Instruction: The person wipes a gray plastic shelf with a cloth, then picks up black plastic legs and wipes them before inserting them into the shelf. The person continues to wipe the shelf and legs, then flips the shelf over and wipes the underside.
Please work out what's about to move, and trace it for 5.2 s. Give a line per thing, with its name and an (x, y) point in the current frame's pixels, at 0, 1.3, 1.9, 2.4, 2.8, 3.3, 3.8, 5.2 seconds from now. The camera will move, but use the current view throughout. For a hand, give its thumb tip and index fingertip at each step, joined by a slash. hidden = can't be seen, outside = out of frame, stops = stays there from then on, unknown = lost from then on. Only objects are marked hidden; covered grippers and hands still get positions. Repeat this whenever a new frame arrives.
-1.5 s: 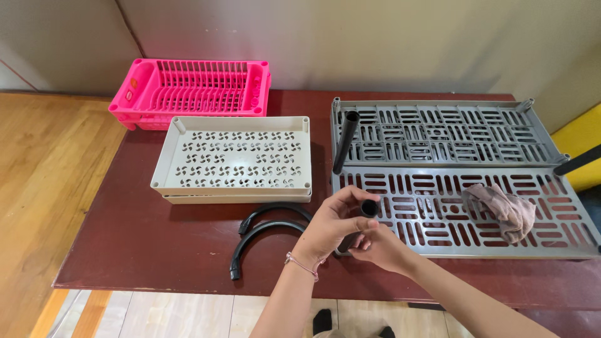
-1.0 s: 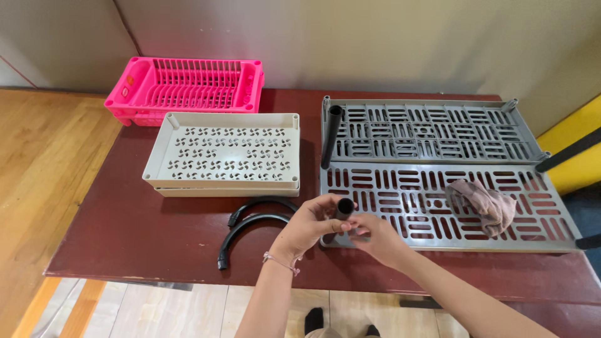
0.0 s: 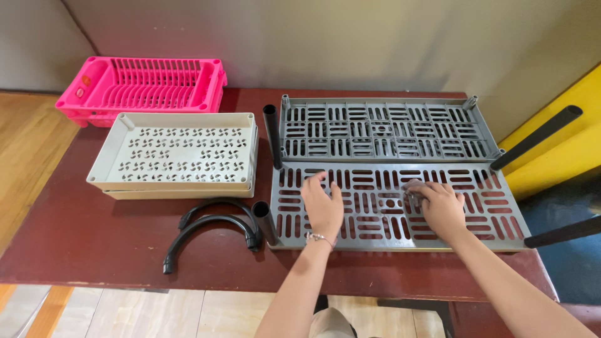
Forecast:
mauve cloth: (420, 194) (421, 173) (419, 176) (422, 176) (437, 188) stops
gray slotted plastic shelf: (381, 130) (388, 126) (388, 126) (387, 126) (387, 124) (384, 127) (384, 126) (363, 127)
left hand: (334, 185)/(324, 175) (293, 143)/(285, 138) (298, 148)/(297, 150) (297, 144)/(289, 144) (295, 143)/(289, 142) (293, 143)/(283, 142) (293, 141)/(283, 141) (353, 151)/(357, 148)
right hand: (425, 202)/(412, 191) (407, 166)/(402, 153) (407, 167)/(404, 155) (406, 163)/(403, 150) (431, 153)/(431, 152) (475, 163)/(461, 155) (469, 164)/(466, 158) (468, 168)/(464, 154)

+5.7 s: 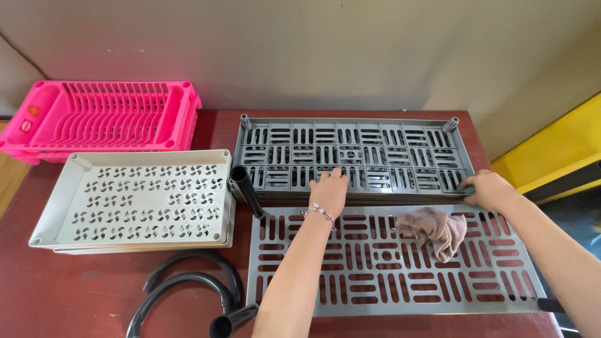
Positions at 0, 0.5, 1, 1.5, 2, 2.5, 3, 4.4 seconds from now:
left hand: (336, 192)/(342, 187) (335, 192)/(344, 186) (337, 191)/(344, 187) (336, 197)/(346, 189) (335, 198)/(345, 189) (345, 205)/(345, 192) stops
right hand: (467, 203)/(461, 189) (462, 203)/(461, 185) (462, 202)/(462, 187) (467, 184)/(470, 186) (473, 181)/(476, 187) (466, 183)/(467, 183) (470, 182)/(472, 181) (463, 155)/(468, 153)

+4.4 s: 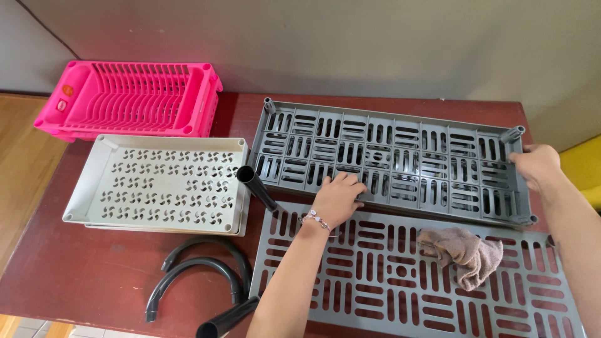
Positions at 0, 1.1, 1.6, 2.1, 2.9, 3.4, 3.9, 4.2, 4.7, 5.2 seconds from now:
gray slotted plastic shelf: (377, 159) (377, 158) (397, 153) (399, 159) (401, 161) (401, 160) (400, 162) (402, 162) (400, 159) (406, 163)
left hand: (360, 205)/(363, 193) (361, 206)/(361, 191) (383, 200)/(386, 187) (318, 147)/(317, 139) (282, 152)/(283, 156) (282, 152)/(279, 153) (280, 125)/(285, 135) (281, 114)/(278, 130) (281, 107)/(277, 125) (280, 139)/(281, 139)
right hand: (510, 155)/(518, 152) (505, 153)/(516, 152) (418, 213)/(417, 184) (417, 211)/(414, 194) (421, 212)/(415, 197) (422, 212)/(418, 195) (420, 214)/(417, 198) (421, 216)/(417, 200) (423, 215)/(419, 199) (426, 221)/(426, 190)

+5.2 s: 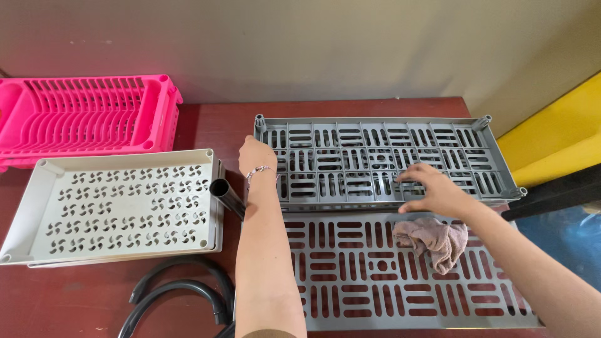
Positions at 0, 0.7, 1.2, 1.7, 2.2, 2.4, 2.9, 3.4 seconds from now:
gray slotted plastic shelf: (380, 160) (372, 162) (374, 163) (373, 164) (372, 161) (375, 156) (398, 131) (429, 120)
left hand: (257, 146)/(257, 146) (249, 148)/(250, 148) (250, 149)/(249, 149) (249, 150)/(247, 150) (248, 150)/(246, 148) (251, 150)/(248, 148) (230, 101)/(240, 107) (205, 126)/(225, 106)
right hand: (405, 212)/(401, 183) (485, 162)/(489, 163) (483, 156)/(496, 168) (487, 154)/(490, 162) (479, 139)/(486, 140) (491, 131)/(497, 126) (557, 107)/(540, 110) outside

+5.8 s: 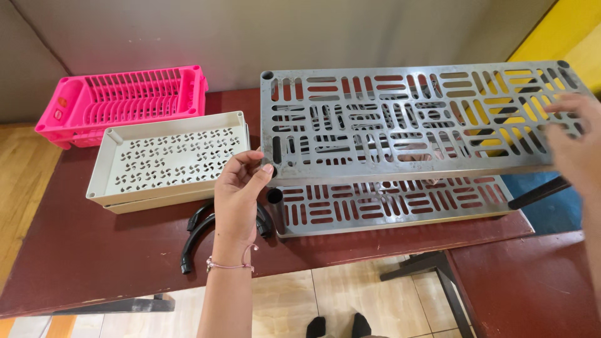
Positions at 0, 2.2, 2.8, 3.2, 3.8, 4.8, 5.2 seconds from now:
gray slotted plastic shelf: (427, 117) (438, 135) (425, 125) (430, 131) (429, 131) (423, 131) (428, 126)
left hand: (267, 168)/(261, 156) (275, 99)/(270, 100) (267, 101)/(266, 98) (274, 102)/(269, 101) (278, 105)/(256, 95) (443, 189)/(433, 160) (454, 180)/(433, 155)
right hand: (536, 126)/(551, 113) (566, 79)/(569, 67) (550, 69)/(545, 61) (546, 70)/(541, 66) (547, 63)/(551, 50) (449, 194)/(441, 177) (430, 176)/(426, 159)

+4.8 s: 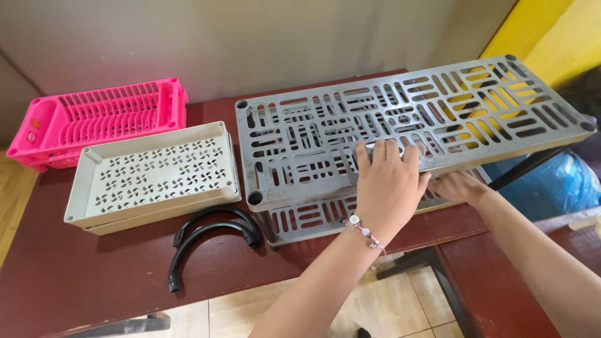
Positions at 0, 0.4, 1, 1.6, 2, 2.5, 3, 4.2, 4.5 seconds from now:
mauve cloth: hidden hidden (441, 203) (435, 140) (420, 125) (360, 140) (469, 116) (290, 141) (279, 157)
gray slotted plastic shelf: (402, 122) (405, 116) (413, 113) stops
left hand: (426, 177)/(413, 149) (435, 167)/(413, 144) (440, 169)/(420, 144) (401, 136)/(377, 101) (295, 158)/(279, 139) (300, 158)/(282, 137) (298, 161)/(276, 139) (258, 157)/(269, 147) (254, 158)/(268, 147)
right hand: (436, 185)/(427, 169) (416, 169)/(411, 153) (455, 199)/(436, 173) (458, 109)/(482, 59) (412, 151)/(401, 126) (354, 179)/(347, 162) (466, 129)/(460, 115) (274, 187)/(267, 136) (281, 203)/(255, 178)

